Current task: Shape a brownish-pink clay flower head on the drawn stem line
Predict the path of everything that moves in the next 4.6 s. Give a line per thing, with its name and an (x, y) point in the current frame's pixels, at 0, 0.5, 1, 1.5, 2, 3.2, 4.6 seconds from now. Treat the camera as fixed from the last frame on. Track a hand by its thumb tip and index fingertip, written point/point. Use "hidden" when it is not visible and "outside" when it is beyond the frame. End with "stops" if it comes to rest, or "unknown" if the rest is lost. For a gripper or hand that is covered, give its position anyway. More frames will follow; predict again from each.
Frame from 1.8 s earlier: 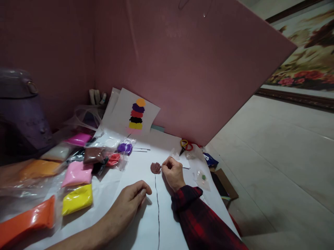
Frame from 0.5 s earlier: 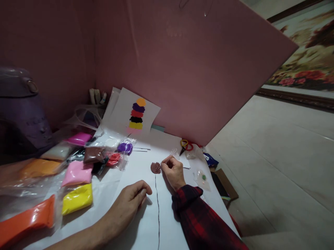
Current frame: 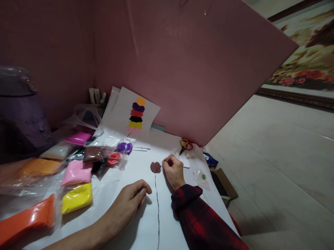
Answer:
small clear plastic fork: (166, 164) (166, 164) (166, 166) (166, 164) (164, 164) (164, 160) (149, 155)
left hand: (150, 188)/(150, 195) (149, 188)/(150, 195) (149, 188)/(149, 195) (150, 189)/(150, 195) (150, 188)/(150, 195) (153, 174)/(151, 174) (158, 158)/(149, 160)
right hand: (165, 162)/(164, 164) (168, 160)/(166, 161) (165, 163)/(165, 165) (166, 163)/(165, 165) (163, 160)/(163, 161) (164, 159)/(161, 160) (169, 155)/(165, 153)

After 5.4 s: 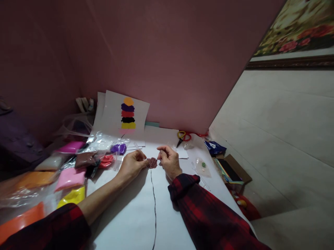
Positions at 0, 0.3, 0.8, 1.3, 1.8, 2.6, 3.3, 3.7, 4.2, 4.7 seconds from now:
left hand: (152, 159)/(145, 160) (152, 160)/(146, 161) (151, 160)/(146, 163) (151, 160)/(146, 162) (149, 160)/(146, 160) (146, 158)/(143, 159) (145, 157)/(143, 157) (145, 157)/(143, 157) (145, 154)/(143, 156) (144, 151)/(141, 153)

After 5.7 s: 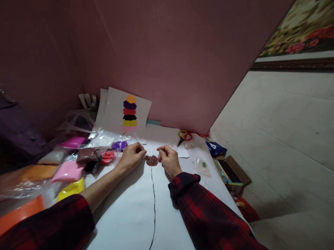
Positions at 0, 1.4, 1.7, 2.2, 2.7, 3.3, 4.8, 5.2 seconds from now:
small clear plastic fork: (141, 149) (144, 146) (140, 142) (148, 145) (157, 158) (162, 153) (153, 153) (153, 153)
left hand: (146, 150)/(144, 152) (146, 149)/(145, 153) (144, 143)/(143, 148) (157, 149)/(152, 159) (164, 158)/(157, 164) unknown
right hand: (160, 150)/(157, 151) (160, 150)/(157, 150) (160, 150)/(157, 151) (160, 148)/(154, 148) (156, 145)/(159, 151) (161, 144)/(163, 152) (151, 148)/(152, 151) (151, 148)/(151, 152)

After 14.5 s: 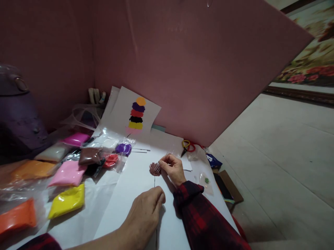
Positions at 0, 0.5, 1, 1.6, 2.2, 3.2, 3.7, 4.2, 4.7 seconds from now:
small clear plastic fork: (163, 160) (159, 163) (157, 161) (157, 160) (155, 159) (157, 154) (155, 161) stops
right hand: (160, 161)/(162, 163) (156, 161)/(157, 164) (154, 164)/(154, 170) (154, 164)/(154, 169) (152, 162)/(152, 166) (153, 158)/(153, 162) (153, 160)/(155, 165) (151, 162)/(153, 164) (150, 161)/(152, 163)

